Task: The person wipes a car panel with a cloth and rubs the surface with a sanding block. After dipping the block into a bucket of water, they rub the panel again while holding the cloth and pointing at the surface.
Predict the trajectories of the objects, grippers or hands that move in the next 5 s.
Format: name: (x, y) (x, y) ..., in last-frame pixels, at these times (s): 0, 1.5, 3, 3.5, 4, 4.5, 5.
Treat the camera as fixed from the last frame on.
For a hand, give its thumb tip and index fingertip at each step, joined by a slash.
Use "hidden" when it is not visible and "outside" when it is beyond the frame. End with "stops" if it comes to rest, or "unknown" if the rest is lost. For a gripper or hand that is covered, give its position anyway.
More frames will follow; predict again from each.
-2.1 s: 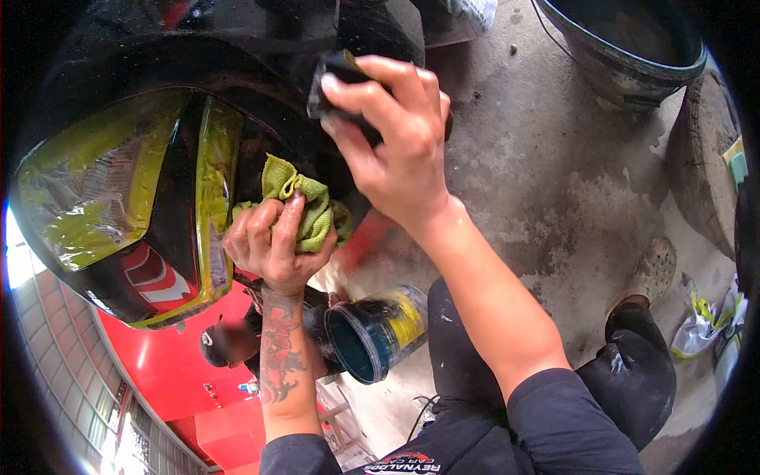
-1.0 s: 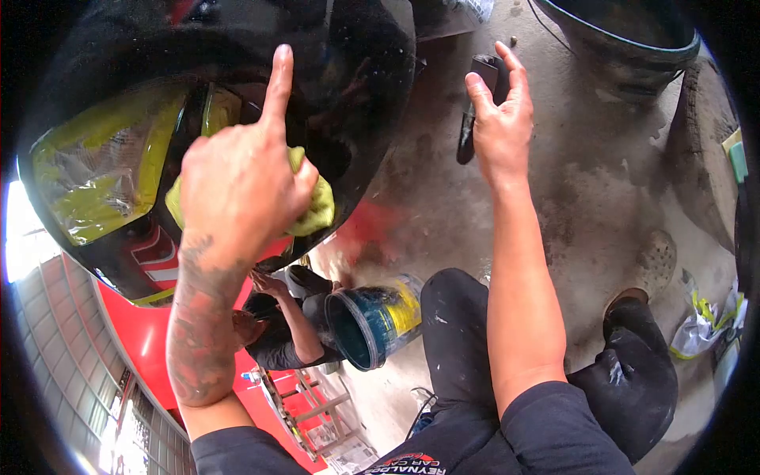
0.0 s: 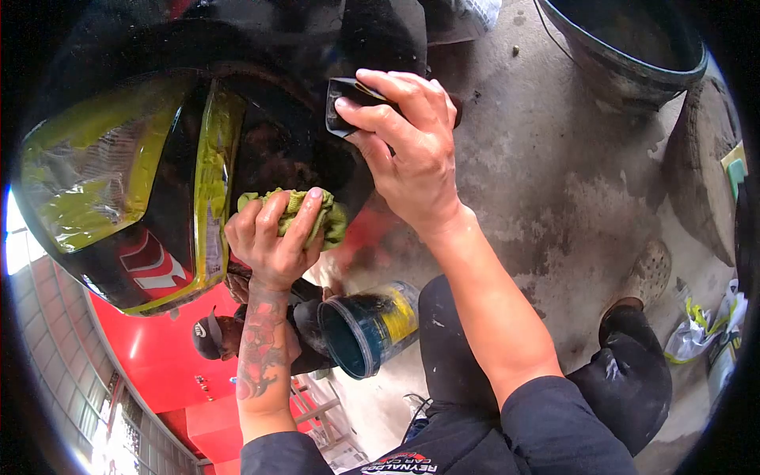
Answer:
black sanding block: (368, 106) (361, 112) (435, 69) (391, 91) (392, 116) (365, 112) (356, 77)
right hand: (349, 132)/(341, 111) (344, 139)/(334, 119) (407, 77)/(417, 43) (367, 137)/(336, 77) (378, 152)/(350, 103) (359, 140)/(350, 106) (344, 101)/(336, 75)

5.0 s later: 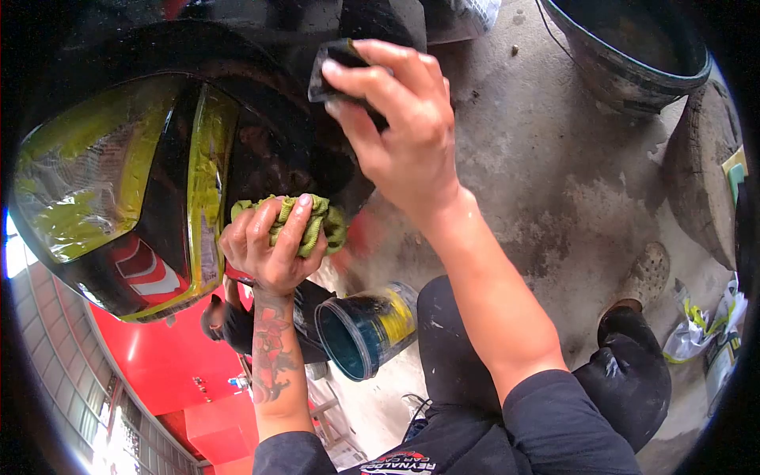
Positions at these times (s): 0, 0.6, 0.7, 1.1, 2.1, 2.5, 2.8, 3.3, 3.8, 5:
yellow-green cloth: (293, 222) (292, 221) (294, 222) (293, 222) (291, 224) (291, 224) (292, 223) (292, 222) (291, 223) (302, 128)
black sanding block: (354, 80) (359, 113) (354, 84) (352, 83) (358, 111) (362, 117) (358, 109) (356, 87) (350, 78) (488, 102)
left hand: (313, 224)/(310, 200) (312, 224)/(309, 200) (311, 224)/(308, 201) (314, 224)/(308, 201) (310, 227)/(303, 200) (310, 227)/(303, 199) (312, 225)/(306, 201) (309, 227)/(302, 199) (309, 226)/(302, 199) (311, 97)/(317, 68)
right hand: (341, 106)/(333, 78) (343, 141)/(335, 118) (342, 119)/(333, 97) (340, 108)/(331, 86) (342, 139)/(334, 113) (343, 144)/(332, 127) (342, 134)/(334, 115) (338, 115)/(332, 88) (332, 103)/(328, 76) (485, 61)/(502, 36)

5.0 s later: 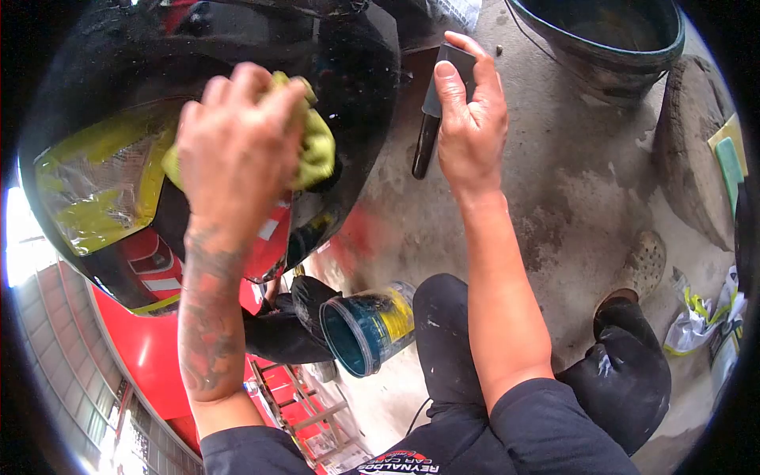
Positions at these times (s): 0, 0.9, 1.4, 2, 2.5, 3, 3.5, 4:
yellow-green cloth: (285, 137) (253, 225) (289, 215) stops
black sanding block: (442, 101) (457, 104) (348, 118) (332, 124) (321, 95) (330, 114) (329, 116) (313, 81)
left hand: (291, 111)/(294, 87) (271, 195)/(302, 98) (288, 215)/(293, 136) (313, 213)/(301, 185) stops
right hand: (434, 66)/(451, 41) (443, 73)/(468, 65) (340, 143)/(337, 109) (321, 145)/(316, 121) (314, 120)/(305, 95) (320, 139)/(308, 121) (315, 138)/(310, 117) (297, 102)/(294, 78)

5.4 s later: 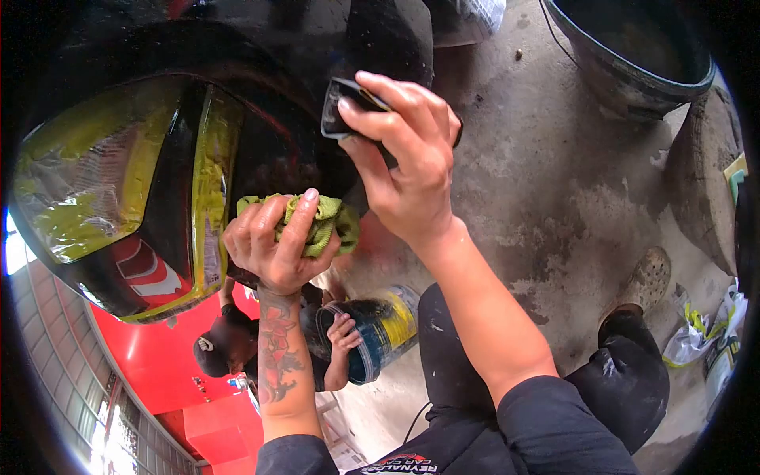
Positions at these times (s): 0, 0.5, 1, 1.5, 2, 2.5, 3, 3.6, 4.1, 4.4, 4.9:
yellow-green cloth: (303, 222) (302, 221) (303, 221) (303, 222) (311, 216) (314, 118) (296, 236) (267, 243) (301, 257) stops
black sanding block: (366, 113) (364, 97) (357, 87) (364, 107) (369, 136) (496, 83) (515, 75) (490, 82) (388, 127) (368, 137) (363, 100)
left hand: (328, 223)/(314, 193) (325, 221)/(313, 193) (325, 222)/(313, 194) (325, 222)/(314, 193) (317, 213)/(310, 178) (326, 86)/(325, 63) (315, 203)/(361, 85) (288, 211)/(327, 100) (307, 253)/(326, 183) (319, 259)/(328, 218) (330, 259)/(325, 230)
right hand: (348, 141)/(343, 117) (341, 125)/(345, 95) (336, 116)/(336, 86) (342, 136)/(343, 109) (352, 160)/(355, 137) (462, 89)/(487, 65) (478, 76)/(503, 55) (461, 93)/(482, 66) (372, 155)/(376, 121) (348, 160)/(351, 133) (350, 122)/(346, 91)

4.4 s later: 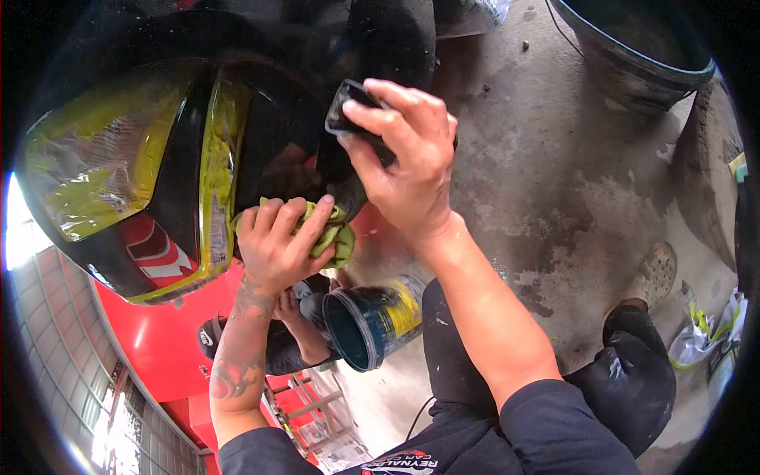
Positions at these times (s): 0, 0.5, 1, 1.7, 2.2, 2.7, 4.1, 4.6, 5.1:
black sanding block: (367, 116) (361, 82) (362, 107) (361, 91) (362, 94) (360, 82) (364, 92) (361, 91) (352, 59)
left hand: (321, 239)/(330, 197) (332, 238)/(328, 209) stops
right hand: (348, 139)/(350, 113) (350, 104)/(345, 73) (350, 130)/(346, 111) (348, 115)/(343, 95) (344, 118)/(348, 96) (345, 109)/(341, 90) (351, 119)/(346, 101) (346, 119)/(339, 103) (334, 85)/(331, 63)

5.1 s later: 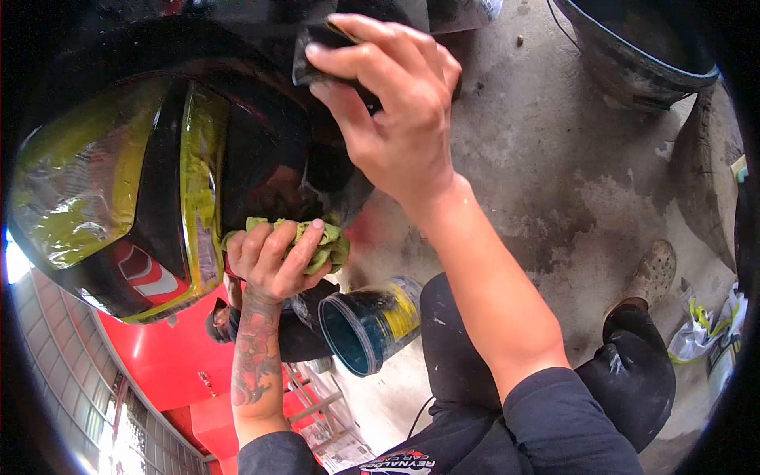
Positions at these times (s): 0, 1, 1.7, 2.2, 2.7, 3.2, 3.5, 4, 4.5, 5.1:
yellow-green cloth: (294, 243) (294, 244) (293, 243) (296, 244) (294, 243) (294, 244) (294, 243) (295, 243) (286, 195) (314, 209)
black sanding block: (341, 62) (329, 52) (353, 95) (345, 72) (356, 90) (343, 80) (333, 52) (327, 43) (511, 55) (538, 28)
left hand: (326, 252)/(317, 222) (330, 251)/(318, 222) (327, 248)/(317, 223) (328, 250)/(318, 222) (326, 251)/(316, 223) (328, 249)/(317, 222) (326, 252)/(316, 221) (327, 249)/(317, 222) (271, 182)/(249, 116) (337, 205)/(346, 170)
right hand: (321, 91)/(317, 67) (311, 79)/(310, 52) (333, 125)/(331, 106) (328, 103)/(325, 81) (337, 120)/(338, 98) (326, 110)/(324, 89) (310, 79)/(311, 55) (308, 74)/(307, 43) (482, 61)/(497, 44) (512, 30)/(526, 14)

